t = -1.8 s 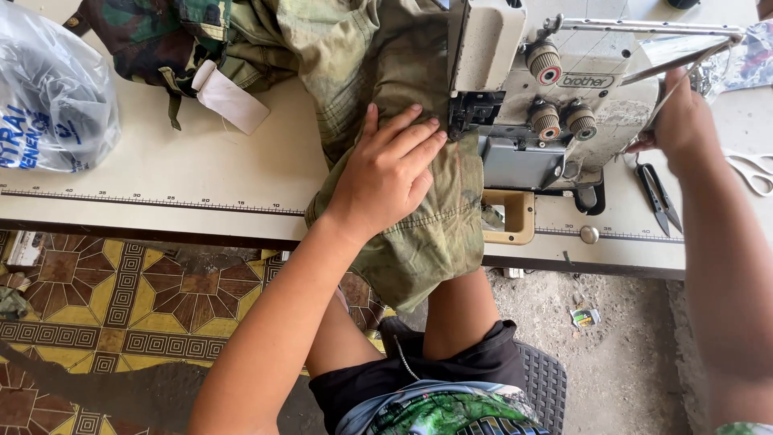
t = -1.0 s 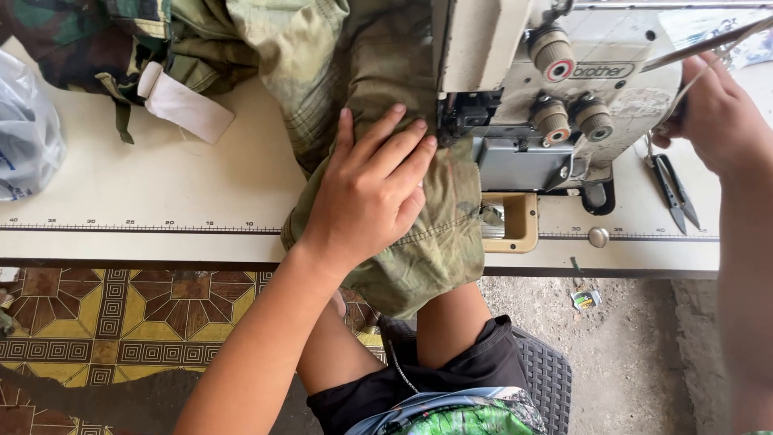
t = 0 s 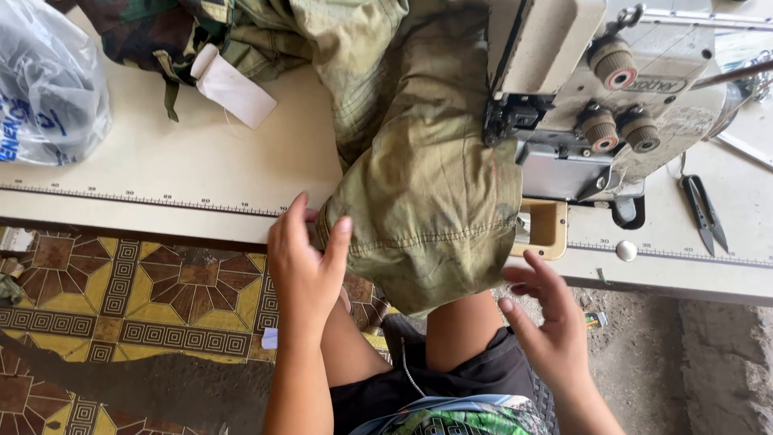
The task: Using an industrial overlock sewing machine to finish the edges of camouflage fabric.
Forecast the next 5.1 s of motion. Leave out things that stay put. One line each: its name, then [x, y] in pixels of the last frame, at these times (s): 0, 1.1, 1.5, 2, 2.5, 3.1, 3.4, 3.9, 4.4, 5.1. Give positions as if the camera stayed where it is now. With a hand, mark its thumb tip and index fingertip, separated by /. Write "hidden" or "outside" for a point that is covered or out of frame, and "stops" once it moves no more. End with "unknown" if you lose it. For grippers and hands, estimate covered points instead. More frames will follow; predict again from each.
olive camouflage trousers: [411, 127] [402, 140] [407, 134] [408, 121] [423, 111] [425, 109] [423, 111] stops
sewing machine handwheel: [717, 111] [717, 111] [717, 111] [717, 111] [746, 106] [731, 110] [732, 111] [728, 108] [730, 107] [720, 109]
left hand: [348, 220]/[302, 191] outside outside [470, 210]/[493, 171] [475, 214]/[504, 183] [476, 220]/[504, 177] [481, 237]/[505, 174] [479, 243]/[506, 177] [474, 240]/[507, 178] [469, 238]/[507, 177]
right hand: [505, 302]/[522, 251] [475, 337]/[482, 344] [471, 364]/[467, 360] [493, 391]/[500, 400] [716, 146]/[754, 84] [738, 97]/[715, 81] [759, 84]/[730, 82] [743, 91]/[715, 82] [755, 77]/[719, 84] [718, 98]/[719, 102]

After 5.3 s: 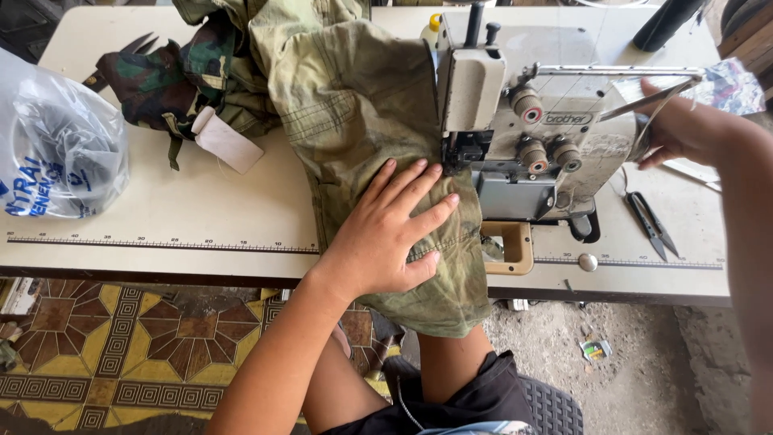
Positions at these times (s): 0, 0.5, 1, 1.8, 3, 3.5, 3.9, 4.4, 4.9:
left hand: [436, 253]/[458, 197] [434, 252]/[457, 196] [439, 250]/[459, 194] [439, 251]/[458, 193] [437, 250]/[457, 194] [445, 257]/[470, 201] [423, 235]/[444, 181] [434, 211]/[441, 175] [439, 215]/[449, 185]
right hand: [636, 94]/[622, 128] [658, 106]/[630, 163] [646, 103]/[632, 139] [648, 116]/[615, 145] [649, 131]/[635, 113] [650, 112]/[648, 133] [467, 256]/[470, 247] [468, 285]/[462, 298] [478, 294]/[475, 309]

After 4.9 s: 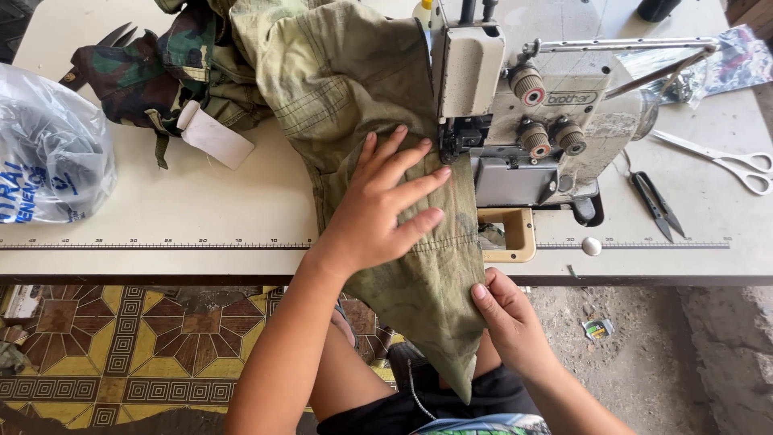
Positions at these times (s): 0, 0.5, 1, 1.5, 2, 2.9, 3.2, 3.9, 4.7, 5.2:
left hand: [436, 209]/[446, 176] [425, 203]/[439, 170] [434, 195]/[438, 157] [421, 193]/[437, 154] [428, 198]/[437, 157] [427, 201]/[435, 157] [429, 199]/[433, 155] [431, 204]/[432, 157] [429, 193]/[434, 153] [436, 198]/[434, 150]
right hand: [479, 287]/[477, 302] [465, 341]/[456, 341] [655, 168]/[672, 131] [645, 123]/[626, 98] [652, 85]/[644, 108] [663, 87]/[627, 128] [646, 104]/[631, 110] [645, 129]/[618, 104] [649, 117]/[625, 95] [649, 115]/[625, 100]

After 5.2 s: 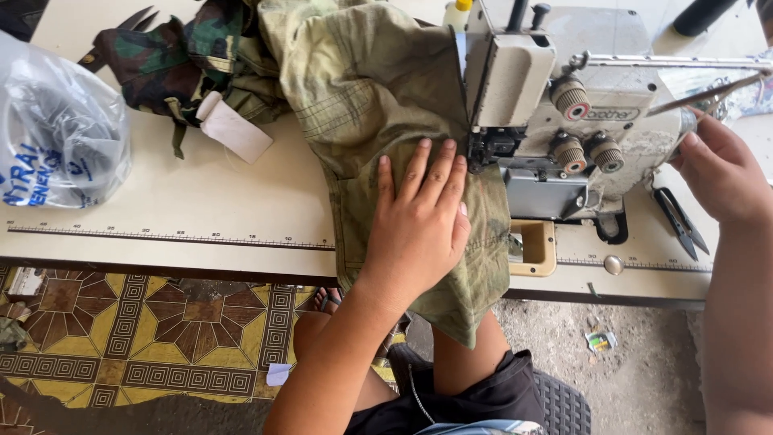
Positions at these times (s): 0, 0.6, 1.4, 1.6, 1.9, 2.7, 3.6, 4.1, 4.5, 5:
right hand: [685, 135]/[659, 117] [698, 124]/[662, 151] [692, 125]/[671, 110] [698, 108]/[674, 132] [672, 113]/[672, 136] [695, 117]/[645, 120] [685, 123]/[657, 125] [679, 115]/[654, 143] [682, 130]/[675, 150] [696, 83]/[663, 164]

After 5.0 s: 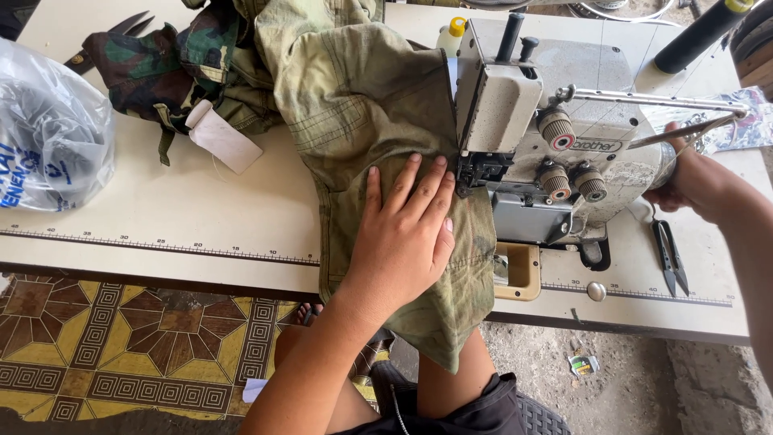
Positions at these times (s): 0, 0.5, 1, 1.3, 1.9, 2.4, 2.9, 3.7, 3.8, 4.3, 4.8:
olive camouflage trousers: [393, 155] [395, 157] [396, 158] [394, 156] [396, 152] [391, 154] [393, 153] [406, 170] [405, 167] [412, 167] [405, 177]
left hand: [447, 225]/[451, 178] [448, 226]/[453, 179] [449, 225]/[455, 179] [448, 224]/[454, 179] [450, 226]/[455, 174] [449, 224]/[449, 174] [449, 225]/[451, 176] [436, 221]/[451, 218] [435, 218]/[450, 216] [430, 190]/[446, 188] [341, 224]/[307, 210]
right hand: [678, 120]/[647, 195] [673, 145]/[648, 177] [657, 127]/[641, 171] [668, 172]/[642, 158] [671, 175]/[650, 157] [677, 144]/[652, 165] [671, 128]/[660, 202] [460, 366]/[449, 372] [461, 387]/[463, 401] [452, 405]/[449, 415] [448, 420]/[439, 416]

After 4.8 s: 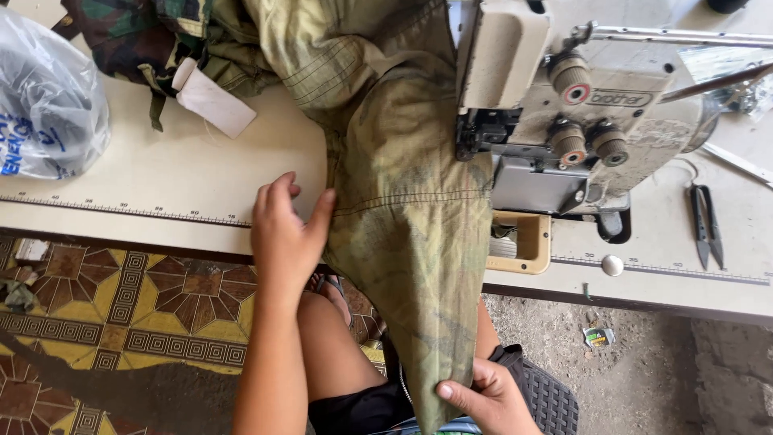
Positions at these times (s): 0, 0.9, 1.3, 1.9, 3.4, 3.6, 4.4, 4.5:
olive camouflage trousers: [401, 139] [401, 168] [399, 160] [403, 160] [403, 155] [406, 145] [393, 112] [392, 114]
left hand: [330, 190]/[296, 175] [414, 221]/[429, 208] [407, 214]/[437, 199] [409, 196]/[438, 191] [414, 165]/[441, 163] [421, 175]/[453, 162] stops
right hand: [441, 389]/[433, 385] [437, 411]/[430, 421] [451, 402]/[447, 417] [448, 403]/[442, 413] [444, 381]/[435, 396] [443, 380]/[433, 398] [709, 121]/[708, 81] [716, 104]/[701, 77]

